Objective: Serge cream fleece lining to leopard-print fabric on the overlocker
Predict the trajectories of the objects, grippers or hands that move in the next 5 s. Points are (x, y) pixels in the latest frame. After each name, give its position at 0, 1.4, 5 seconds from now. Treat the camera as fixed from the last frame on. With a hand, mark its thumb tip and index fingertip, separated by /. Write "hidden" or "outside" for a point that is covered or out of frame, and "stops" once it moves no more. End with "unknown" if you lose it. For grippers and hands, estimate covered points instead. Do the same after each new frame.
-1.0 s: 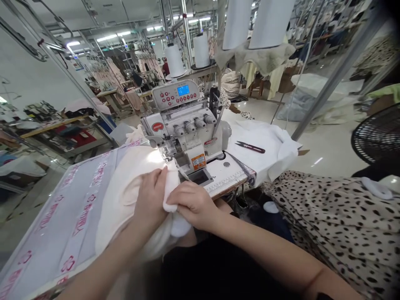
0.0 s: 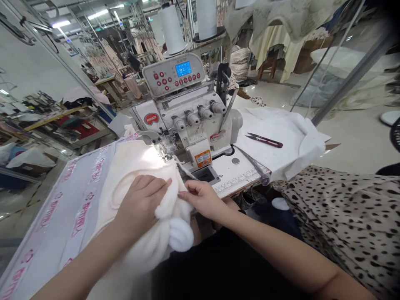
cream fleece piece with leopard-print panel: (143, 204) (127, 220) (133, 234)
left hand: (168, 196)/(174, 185) (131, 262)/(141, 260) outside/(166, 296)
right hand: (178, 194)/(189, 200) (160, 226)/(158, 226) unknown

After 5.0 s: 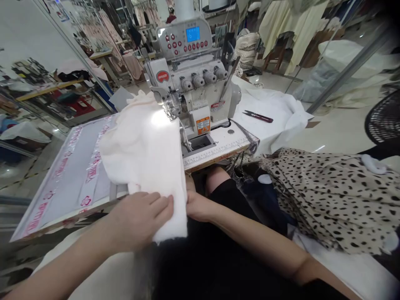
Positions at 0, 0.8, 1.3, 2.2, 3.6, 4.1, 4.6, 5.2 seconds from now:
cream fleece piece with leopard-print panel: (147, 158) (159, 153) (159, 153) (155, 153) (152, 153) (147, 135) (167, 124) (154, 125)
left hand: (158, 211)/(171, 199) (186, 216)/(197, 213) (186, 227)/(198, 225) (189, 226)/(197, 226) unknown

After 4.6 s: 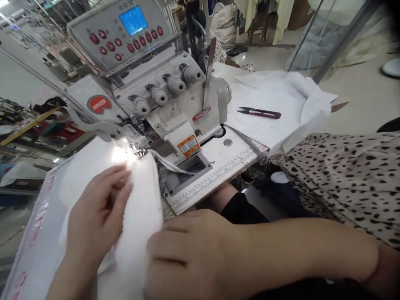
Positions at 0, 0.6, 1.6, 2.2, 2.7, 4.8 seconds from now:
cream fleece piece with leopard-print panel: (116, 196) (106, 189) (103, 170) (79, 174) (70, 173) hidden
right hand: (163, 271)/(164, 281) (173, 229)/(171, 235) (163, 179)/(158, 190) (152, 175)/(147, 177) (152, 167)/(146, 170) (186, 186)/(190, 185)

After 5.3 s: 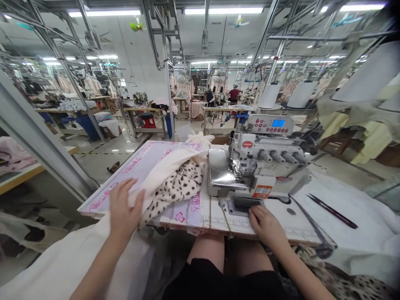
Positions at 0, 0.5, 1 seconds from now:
cream fleece piece with leopard-print panel: (170, 177) (162, 191) (128, 227)
left hand: (141, 192)/(136, 181) (136, 182)/(135, 188) (111, 147)/(108, 151)
right hand: (250, 211)/(249, 215) (233, 217)/(227, 202) (176, 180)/(169, 183)

